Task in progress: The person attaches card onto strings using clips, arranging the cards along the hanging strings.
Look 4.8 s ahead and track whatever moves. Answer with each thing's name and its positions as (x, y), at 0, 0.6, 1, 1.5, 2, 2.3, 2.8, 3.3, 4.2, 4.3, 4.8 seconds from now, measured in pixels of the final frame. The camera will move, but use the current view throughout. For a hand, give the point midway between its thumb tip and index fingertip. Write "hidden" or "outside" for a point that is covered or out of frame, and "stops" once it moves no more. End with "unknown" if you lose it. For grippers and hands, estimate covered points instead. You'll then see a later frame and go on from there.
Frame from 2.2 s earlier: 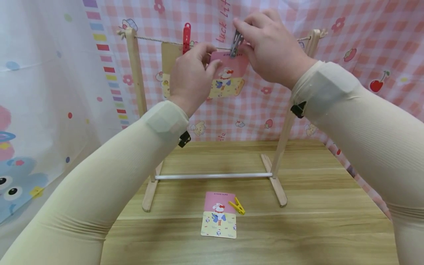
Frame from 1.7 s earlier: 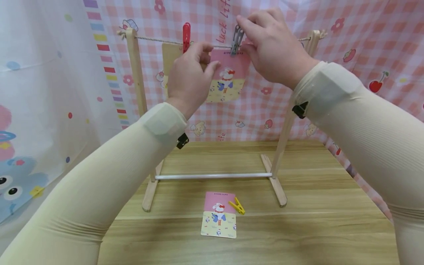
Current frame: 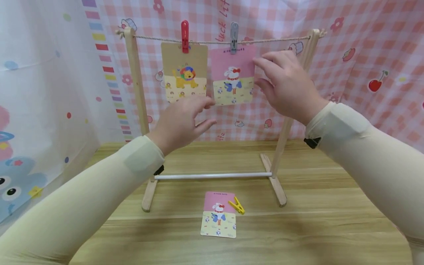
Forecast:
left hand: (215, 114) (208, 135) (207, 150) (207, 174) (211, 197) (212, 203) (211, 206) stops
right hand: (251, 73) (251, 98) (248, 123) (240, 160) (234, 194) (231, 206) (231, 205) (232, 204) (236, 196) (237, 195) (240, 194)

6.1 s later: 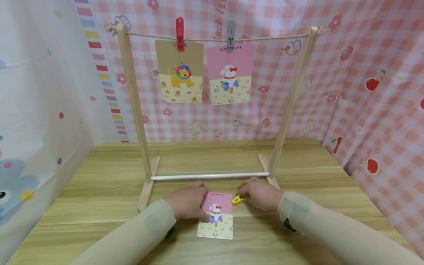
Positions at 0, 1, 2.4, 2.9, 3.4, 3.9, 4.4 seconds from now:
pink and yellow rabbit card: (216, 215) (214, 213) (216, 202) (217, 194) (217, 186) (218, 177) (218, 167)
yellow clothespin: (238, 199) (238, 199) (238, 197) (239, 189) (242, 178) (244, 168) (247, 158)
left hand: (209, 204) (207, 200) (206, 181) (207, 178) (208, 174) (207, 167) (207, 159)
right hand: (238, 195) (238, 195) (238, 193) (240, 184) (240, 176) (243, 167) (246, 158)

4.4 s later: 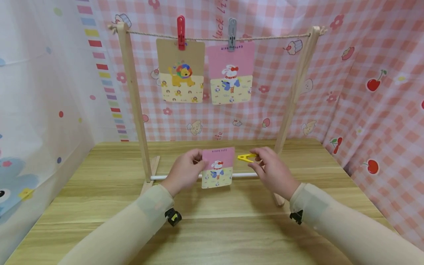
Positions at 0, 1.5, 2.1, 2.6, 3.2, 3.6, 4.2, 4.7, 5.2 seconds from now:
pink and yellow rabbit card: (218, 167) (228, 142) (235, 134) (240, 125) (250, 111) (255, 101) (262, 88) (269, 75) (272, 72)
yellow clothespin: (248, 158) (256, 134) (263, 123) (268, 114) (278, 97) (283, 88) (294, 65) (300, 35) (295, 29)
left hand: (207, 159) (218, 135) (224, 126) (228, 119) (237, 106) (242, 97) (249, 81) (257, 68) (261, 65)
right hand: (246, 158) (257, 134) (264, 123) (269, 115) (280, 97) (285, 88) (296, 65) (300, 35) (295, 24)

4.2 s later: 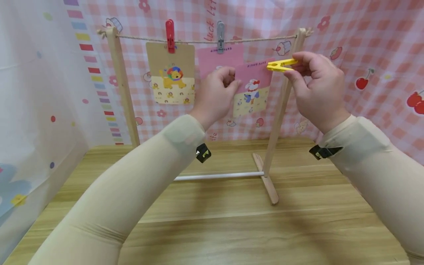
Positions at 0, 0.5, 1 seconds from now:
pink and yellow rabbit card: (252, 88) (259, 76) (261, 73)
yellow clothespin: (282, 66) (286, 36) (282, 31)
left hand: (239, 82) (247, 70) (250, 66)
right hand: (283, 66) (286, 37) (281, 27)

